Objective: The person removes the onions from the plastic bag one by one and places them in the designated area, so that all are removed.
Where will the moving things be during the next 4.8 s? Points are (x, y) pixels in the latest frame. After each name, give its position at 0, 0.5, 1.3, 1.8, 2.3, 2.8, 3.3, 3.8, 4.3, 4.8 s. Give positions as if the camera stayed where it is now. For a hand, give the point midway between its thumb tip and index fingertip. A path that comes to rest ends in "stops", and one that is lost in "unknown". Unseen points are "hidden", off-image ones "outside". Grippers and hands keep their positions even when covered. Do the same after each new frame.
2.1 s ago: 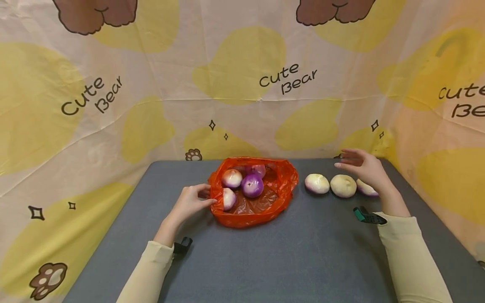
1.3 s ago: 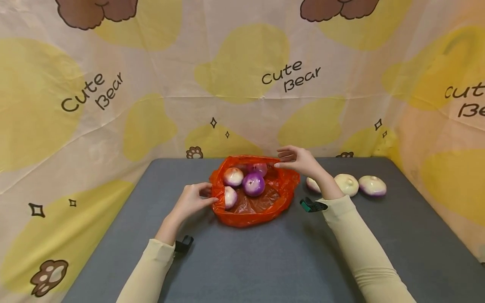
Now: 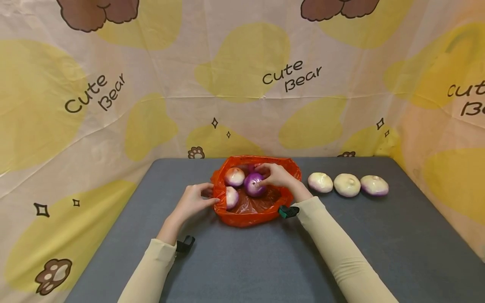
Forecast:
purple onion: (255, 185) (255, 185) (254, 184) (256, 180) (263, 177) (278, 176) (299, 178) (315, 185) (325, 193) (328, 201)
right hand: (252, 177) (254, 182) (252, 182) (255, 179) (262, 176) (277, 175) (299, 177) (315, 183) (326, 192) (329, 199)

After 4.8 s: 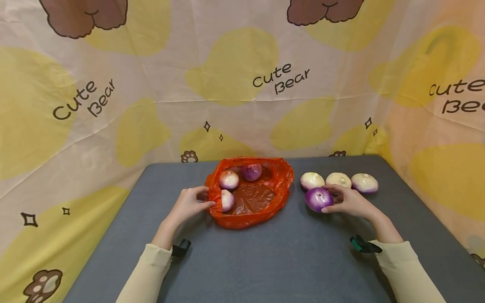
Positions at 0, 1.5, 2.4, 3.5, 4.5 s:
right hand: (321, 198) (317, 202) (321, 200) (285, 170) (230, 177)

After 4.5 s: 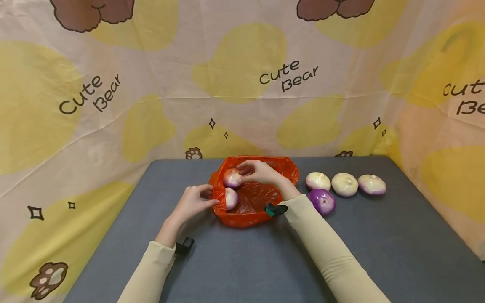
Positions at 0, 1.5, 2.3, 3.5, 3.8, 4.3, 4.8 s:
white onion with purple tinge: (230, 199) (231, 199) (235, 197) (257, 184) (271, 179) (293, 174) (315, 174)
right hand: (235, 175) (223, 197) (231, 194) (255, 182) (269, 178) (293, 173) (316, 171)

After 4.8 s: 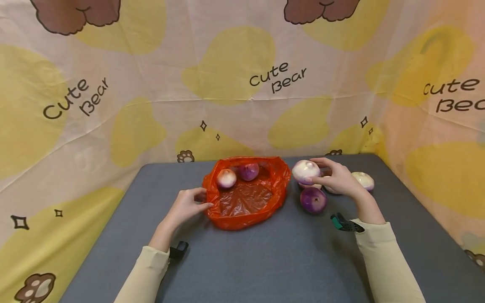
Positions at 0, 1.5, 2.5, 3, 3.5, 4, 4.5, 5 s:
white onion with purple tinge: (306, 173) (342, 188) (342, 200) stops
right hand: (307, 170) (344, 186) (343, 199) (343, 199) (352, 197) (348, 177) (312, 162) (276, 160)

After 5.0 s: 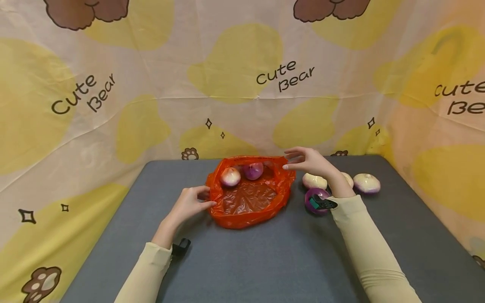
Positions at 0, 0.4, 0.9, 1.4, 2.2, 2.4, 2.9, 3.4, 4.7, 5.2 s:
purple onion: (253, 171) (253, 171) (253, 171) (252, 170) (249, 171) (249, 172) (250, 174) (251, 175) (260, 170) (276, 168)
right hand: (282, 160) (262, 165) (257, 167) (252, 166) (246, 170) (246, 171) (247, 173) (248, 174) (256, 170) (272, 168)

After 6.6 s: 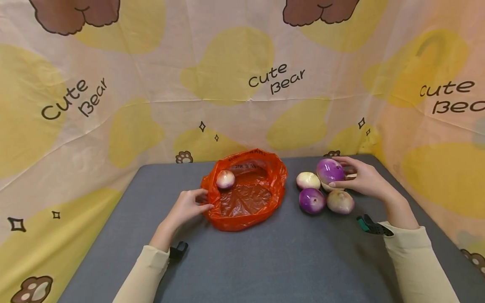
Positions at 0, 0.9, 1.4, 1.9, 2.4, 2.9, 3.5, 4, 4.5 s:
purple onion: (330, 172) (363, 185) (372, 194) (370, 199) (369, 200) stops
right hand: (329, 171) (363, 186) (372, 193) (369, 198) (368, 199) (366, 200) (367, 201) (374, 191) (345, 165)

